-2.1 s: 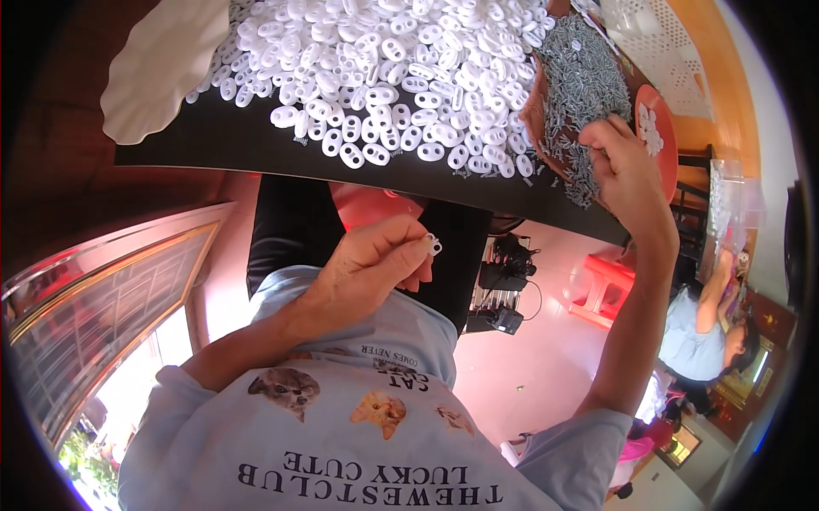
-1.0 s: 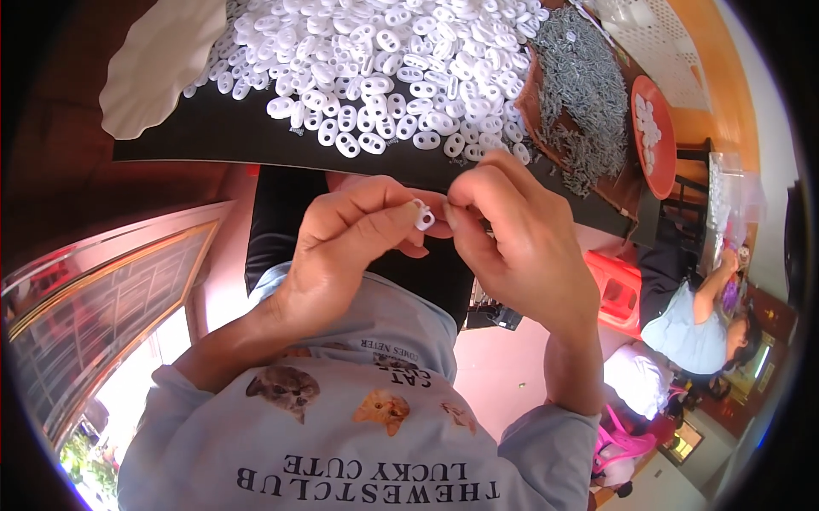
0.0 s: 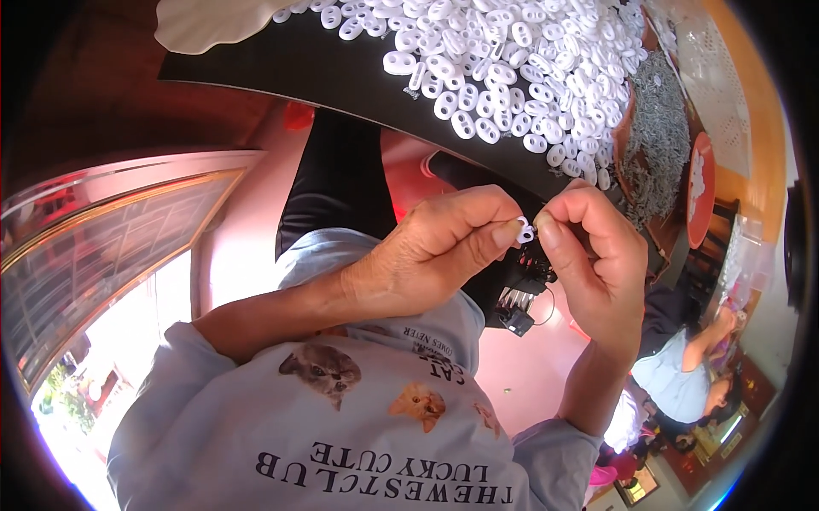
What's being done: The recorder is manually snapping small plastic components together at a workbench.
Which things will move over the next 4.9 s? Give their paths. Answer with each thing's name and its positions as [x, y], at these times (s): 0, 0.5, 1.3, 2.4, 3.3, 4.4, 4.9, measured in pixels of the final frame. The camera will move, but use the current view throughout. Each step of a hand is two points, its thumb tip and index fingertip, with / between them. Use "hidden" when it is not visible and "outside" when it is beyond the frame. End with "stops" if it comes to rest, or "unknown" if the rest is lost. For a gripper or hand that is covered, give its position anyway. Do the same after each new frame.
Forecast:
white plastic cord-lock insert: [523, 231] [519, 233] [500, 237] [466, 193] [480, 218] [482, 227] [483, 228]
small metal spring: [536, 220] [530, 215] [507, 227] [479, 186] [491, 214] [494, 223] hidden
white oval two-hole cord-lock shell: [488, 130] [488, 130] [488, 130] [486, 130] [504, 209] [507, 221] [493, 223]
left hand: [514, 235]/[516, 244] [506, 239]/[513, 246] [489, 236]/[492, 248] [455, 198]/[471, 198] [468, 221]/[472, 237] [473, 229]/[475, 245] [478, 230]/[474, 243]
right hand: [540, 221]/[551, 222] [532, 221]/[543, 226] [513, 228]/[518, 231] [498, 136]/[515, 129] [509, 200]/[521, 206] [511, 210]/[524, 216] [495, 214]/[509, 222]

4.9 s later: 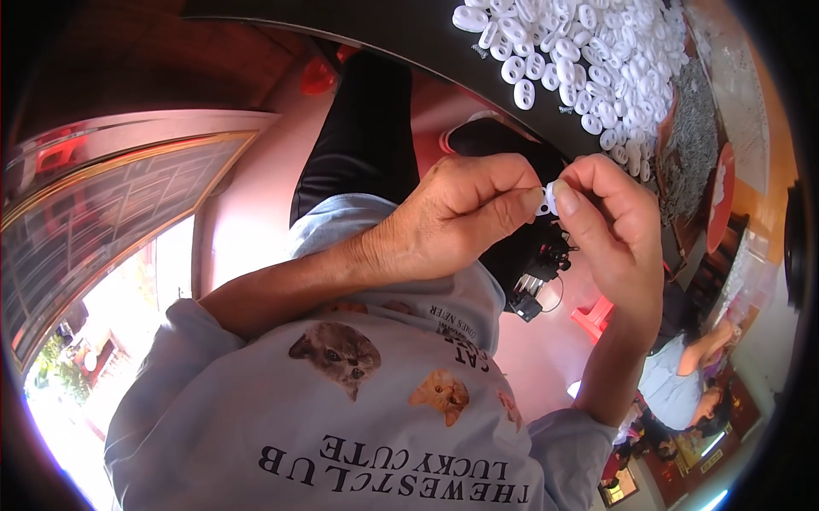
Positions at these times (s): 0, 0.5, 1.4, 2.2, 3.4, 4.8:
white oval two-hole cord-lock shell: [553, 198] [555, 189] [543, 241] [545, 246] [555, 264] hidden
left hand: [538, 203]/[529, 217] [536, 200]/[530, 217] [537, 218]/[524, 240] [532, 237]/[516, 266] [547, 250]/[521, 267] [418, 222]/[414, 213]
right hand: [558, 188]/[568, 199] [537, 201]/[562, 188] [520, 246]/[562, 246] [506, 244]/[551, 247] [548, 280]/[556, 260] [713, 293]/[708, 280]

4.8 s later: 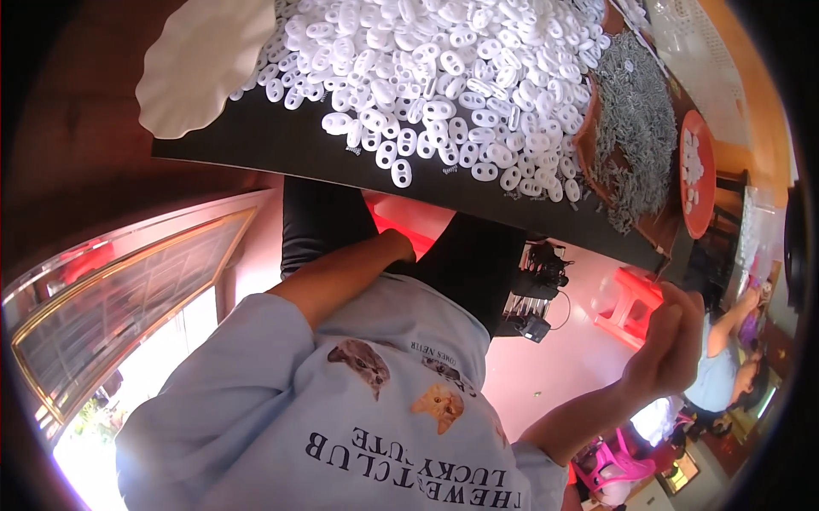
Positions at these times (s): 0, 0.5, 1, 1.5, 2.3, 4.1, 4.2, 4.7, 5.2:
left hand: [409, 270]/[406, 262] [428, 243]/[429, 232] [430, 226]/[436, 212] [420, 230]/[432, 212] [450, 206]/[464, 192] [452, 281]/[450, 270] [454, 281]/[451, 271] [492, 284]/[473, 274] [525, 239]/[491, 227]
right hand: [672, 302]/[669, 286] [635, 257]/[635, 246] [610, 257]/[617, 239] [482, 314]/[481, 312] [451, 334]/[454, 309] [530, 212]/[533, 198] [525, 197]/[528, 180] [450, 151]/[454, 122] [465, 93]/[444, 74]

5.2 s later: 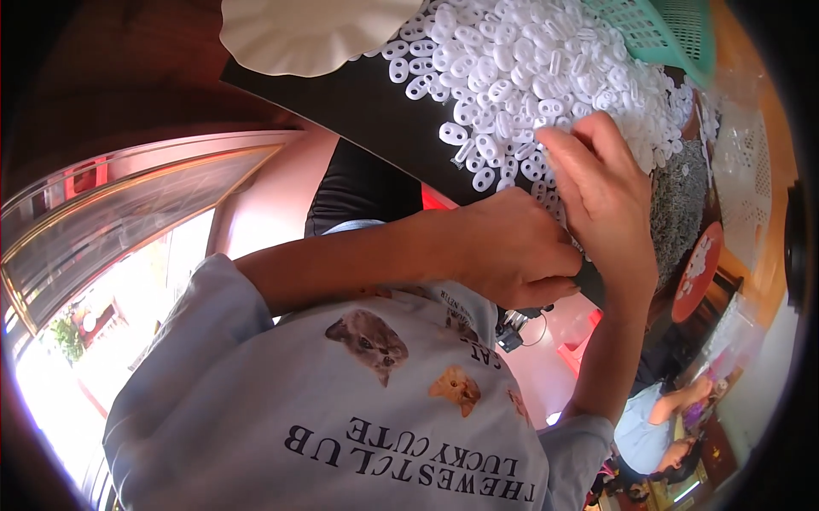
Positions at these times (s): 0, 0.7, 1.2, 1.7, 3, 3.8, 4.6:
white plastic cord-lock insert: hidden hidden hidden hidden [558, 255] [551, 295] [558, 282]
left hand: [558, 290]/[537, 271] [552, 293]/[534, 277] [547, 317]/[519, 296] [534, 308]/[513, 286] [547, 268]/[548, 264] [545, 297]/[532, 309] [551, 270]/[542, 289]
right hand: [564, 158]/[556, 135] [548, 145]/[540, 125] [541, 145]/[537, 124] [542, 149]/[537, 133] [562, 264]/[582, 265] [554, 288]/[563, 296] [556, 282]/[569, 276]

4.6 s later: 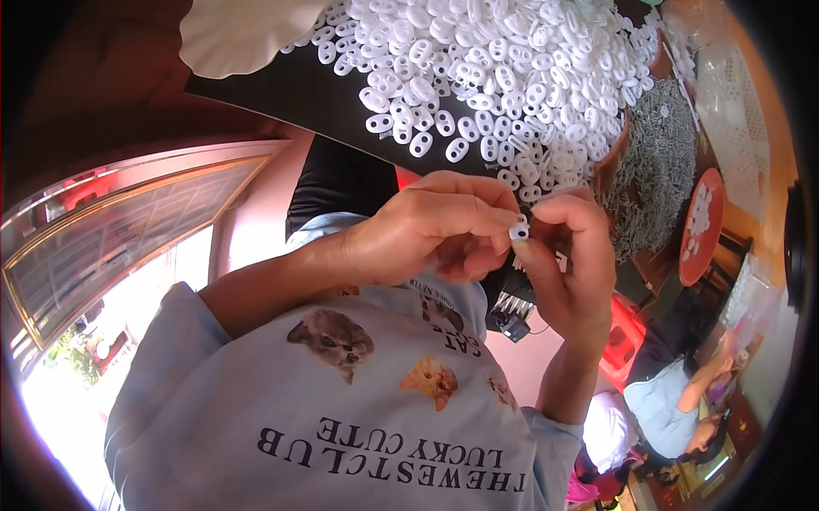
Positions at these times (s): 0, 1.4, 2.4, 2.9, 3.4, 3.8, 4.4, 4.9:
white plastic cord-lock insert: [520, 230] [541, 197] [508, 201] [508, 197] [512, 197] [531, 213] [548, 188] [531, 156]
small metal spring: hidden hidden hidden hidden hidden hidden [564, 183] [558, 151]
left hand: [507, 215]/[503, 240] [526, 206]/[526, 198] [495, 204]/[501, 201] [497, 197]/[500, 202] [498, 194]/[500, 200] [518, 214]/[521, 219] [535, 181]/[560, 186] [518, 154]/[541, 172]
right hand: [519, 231]/[533, 221] [545, 78]/[531, 57] [656, 214]/[655, 208] [648, 195]/[647, 192] [644, 196]/[646, 194] [656, 202]/[658, 198] [573, 189]/[582, 179] [565, 159]/[569, 151]

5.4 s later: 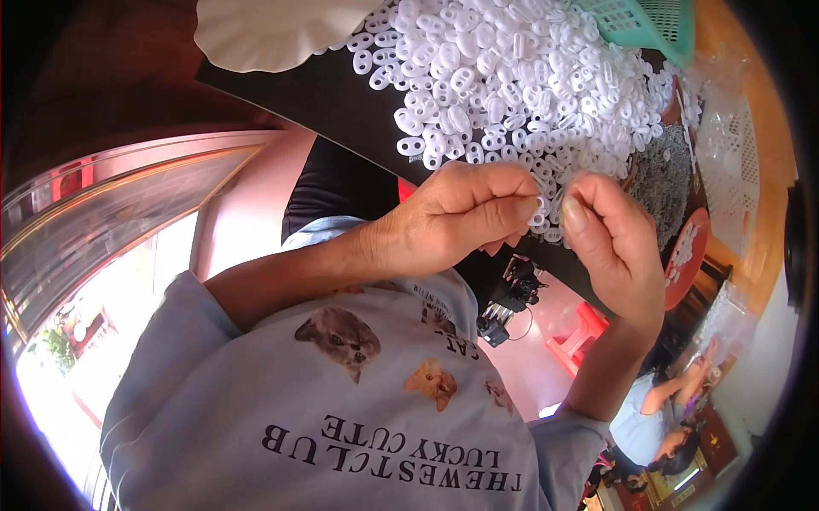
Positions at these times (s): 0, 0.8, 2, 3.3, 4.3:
white plastic cord-lock insert: [539, 210] [536, 209] [533, 204] [527, 196] [528, 189]
small metal spring: [566, 194] [547, 193] [550, 182] [539, 173] [539, 174]
left hand: [528, 205]/[527, 226] [526, 208]/[529, 228] [520, 202]/[523, 224] [517, 190]/[519, 213] [517, 182]/[520, 204]
right hand: [564, 204]/[575, 205] [550, 201]/[562, 205] [548, 189]/[559, 201] [541, 176]/[540, 185] [545, 178]/[542, 183]

